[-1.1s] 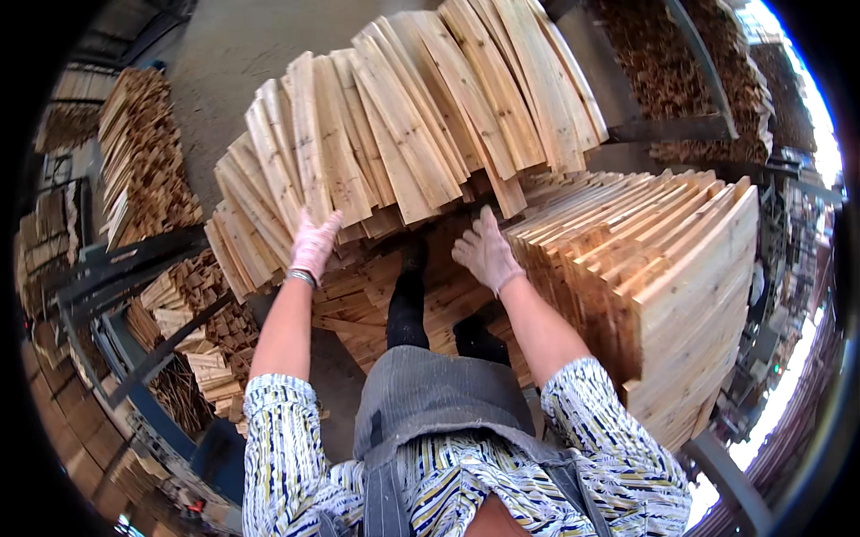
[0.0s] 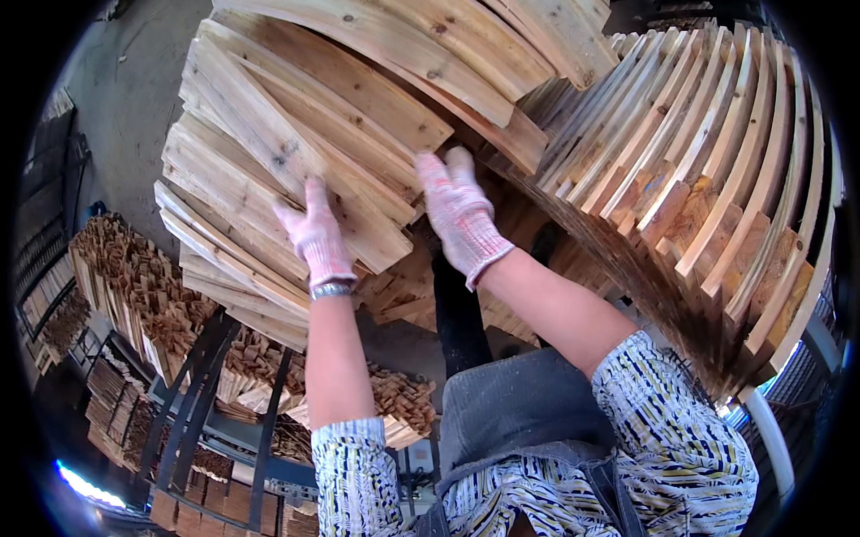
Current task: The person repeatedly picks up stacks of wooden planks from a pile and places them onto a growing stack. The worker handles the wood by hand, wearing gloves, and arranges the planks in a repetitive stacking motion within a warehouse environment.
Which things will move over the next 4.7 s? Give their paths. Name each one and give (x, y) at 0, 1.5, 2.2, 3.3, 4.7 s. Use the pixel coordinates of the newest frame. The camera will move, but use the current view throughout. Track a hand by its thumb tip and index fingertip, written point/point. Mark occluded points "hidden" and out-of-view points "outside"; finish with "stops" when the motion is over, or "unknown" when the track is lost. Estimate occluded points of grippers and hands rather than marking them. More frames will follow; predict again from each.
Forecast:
bundle of wooden planks: (302, 134) (464, 307) hidden (826, 342) (824, 353)
left hand: (309, 179)/(280, 194) (405, 352)/(415, 321) unknown
right hand: (422, 155)/(453, 155) (457, 357)/(473, 278) unknown

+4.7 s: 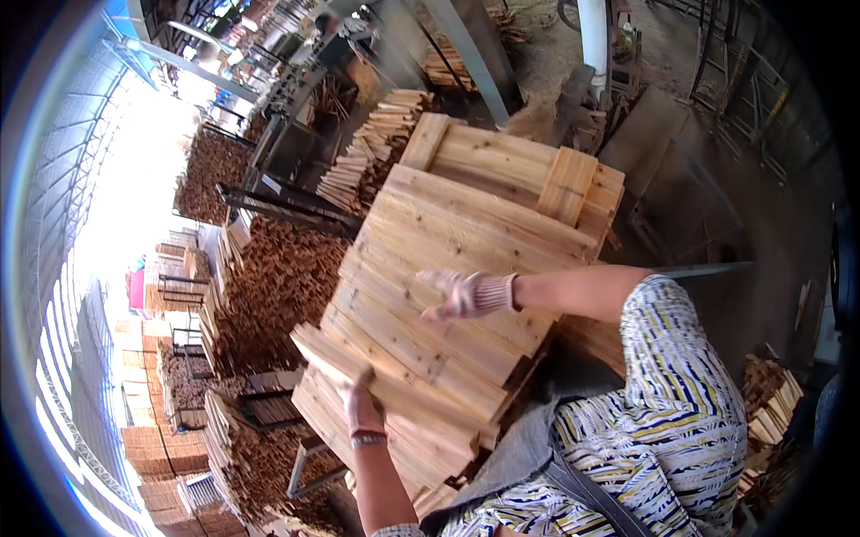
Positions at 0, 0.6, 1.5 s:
bundle of wooden planks: (390, 388) (416, 319) (396, 364)
pair of light wooden planks: hidden (481, 211) (483, 187)
left hand: (371, 370)/(358, 371) (397, 288)/(375, 294) (410, 349)/(375, 353)
right hand: (429, 322)/(422, 274) (471, 229)/(470, 175) (484, 193)/(480, 159)

